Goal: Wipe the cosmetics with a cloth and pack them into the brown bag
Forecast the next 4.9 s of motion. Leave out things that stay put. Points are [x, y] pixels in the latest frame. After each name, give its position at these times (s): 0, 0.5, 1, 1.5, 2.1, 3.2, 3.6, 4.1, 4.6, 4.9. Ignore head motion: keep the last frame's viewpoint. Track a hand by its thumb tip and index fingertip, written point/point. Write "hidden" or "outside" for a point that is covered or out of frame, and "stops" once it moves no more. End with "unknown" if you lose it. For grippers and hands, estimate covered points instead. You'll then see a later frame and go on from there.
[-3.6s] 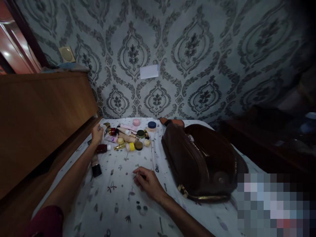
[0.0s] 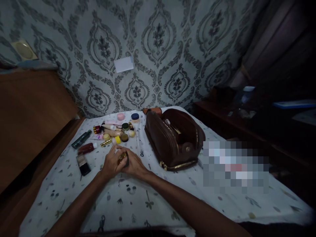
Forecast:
frosted jar with gold lid: [122, 158] [123, 155] [126, 154] [126, 155] [125, 157] [126, 157] [128, 161] [124, 162] [127, 158] [125, 159]
white cloth: [118, 151] [116, 153] [114, 155] [127, 155] hidden [117, 162] [122, 167] [113, 165] [120, 176] [121, 172]
left hand: [124, 156]/[126, 152] [126, 153]/[124, 152] [116, 150]/[116, 142] [128, 159]/[133, 148] unknown
right hand: [119, 168]/[120, 150] [122, 165]/[123, 156] [123, 160]/[126, 151] [123, 164]/[124, 152] [122, 164]/[124, 153] [123, 164]/[124, 152] [124, 166]/[123, 156] [120, 169]/[120, 156] [123, 165]/[124, 155] [127, 167]/[122, 157]

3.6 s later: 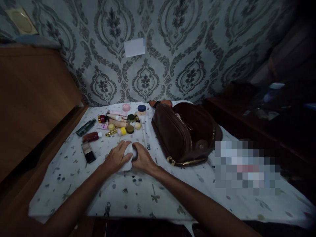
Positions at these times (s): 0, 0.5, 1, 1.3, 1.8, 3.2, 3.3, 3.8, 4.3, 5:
frosted jar with gold lid: [134, 153] [130, 154] [133, 150] [131, 151] [133, 148] [133, 149] [133, 149] [132, 148] [131, 146] [129, 145]
white cloth: [128, 159] [120, 156] [127, 167] [128, 164] [119, 156] [122, 147] [122, 147] [120, 148] stops
left hand: [131, 153]/[132, 143] [124, 141]/[120, 146] [130, 151]/[133, 141] [127, 145]/[127, 150] [126, 144]/[125, 143] [128, 153]/[132, 139] [129, 152]/[131, 140] [127, 145]/[128, 141] [126, 143]/[127, 140] [126, 144]/[125, 138]
right hand: [130, 158]/[130, 148] [127, 161]/[126, 148] [130, 157]/[131, 147] [133, 159]/[128, 149] [127, 155]/[132, 145] [128, 159]/[134, 140] [129, 159]/[134, 140] [131, 157]/[133, 141] [129, 154]/[132, 139] [130, 147]/[133, 143]

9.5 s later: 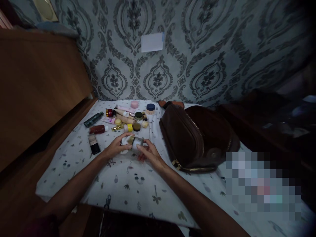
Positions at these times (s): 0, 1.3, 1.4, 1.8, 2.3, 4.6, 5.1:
frosted jar with gold lid: [136, 143] [137, 138] [138, 138] [142, 145] [130, 146] [140, 140] [133, 145]
white cloth: [125, 144] [150, 142] [150, 141] [138, 144] [122, 145] hidden [126, 148]
left hand: [133, 146]/[135, 136] [141, 155]/[148, 149] [140, 154]/[148, 148] [138, 146]/[143, 139] [128, 129]/[132, 139] unknown
right hand: [136, 144]/[139, 143] [143, 137]/[137, 144] [143, 138]/[138, 144] [135, 151]/[138, 142] [132, 156]/[132, 139] [137, 148]/[143, 131] [135, 155]/[136, 137]

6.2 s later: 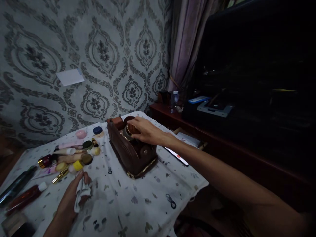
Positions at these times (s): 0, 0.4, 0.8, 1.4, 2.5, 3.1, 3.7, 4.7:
white cloth: [82, 193] [84, 194] [85, 193] [85, 192] [86, 193] [86, 193] hidden [72, 186]
left hand: [88, 170]/[85, 182] [90, 170]/[88, 182] [90, 170]/[90, 182] stops
right hand: [132, 134]/[128, 127] [134, 142]/[126, 143] [133, 145]/[128, 143] [137, 140]/[137, 143] [136, 145]/[134, 142] [133, 124]/[131, 127] [143, 162]/[138, 161] [82, 187]/[79, 190]

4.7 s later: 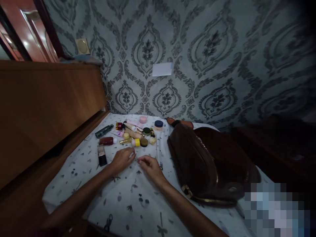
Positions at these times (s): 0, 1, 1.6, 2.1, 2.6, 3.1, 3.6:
white cloth: [132, 155] hidden [138, 164] [136, 163] [133, 163] [130, 162] hidden
dark red bottle with white cap: [107, 141] [109, 141] [144, 165] [148, 168] [143, 166] [137, 167] [142, 169]
left hand: [134, 154]/[135, 155] [116, 145]/[113, 140] [145, 171]/[146, 157] [148, 168]/[152, 161] [141, 156]/[140, 161] [135, 150]/[132, 159] [144, 163]/[141, 166]
right hand: [140, 162]/[137, 163] [139, 167]/[135, 166] [144, 162]/[144, 159] [144, 168]/[145, 163] [144, 166]/[145, 164] [141, 169]/[143, 165] [140, 173]/[143, 170]

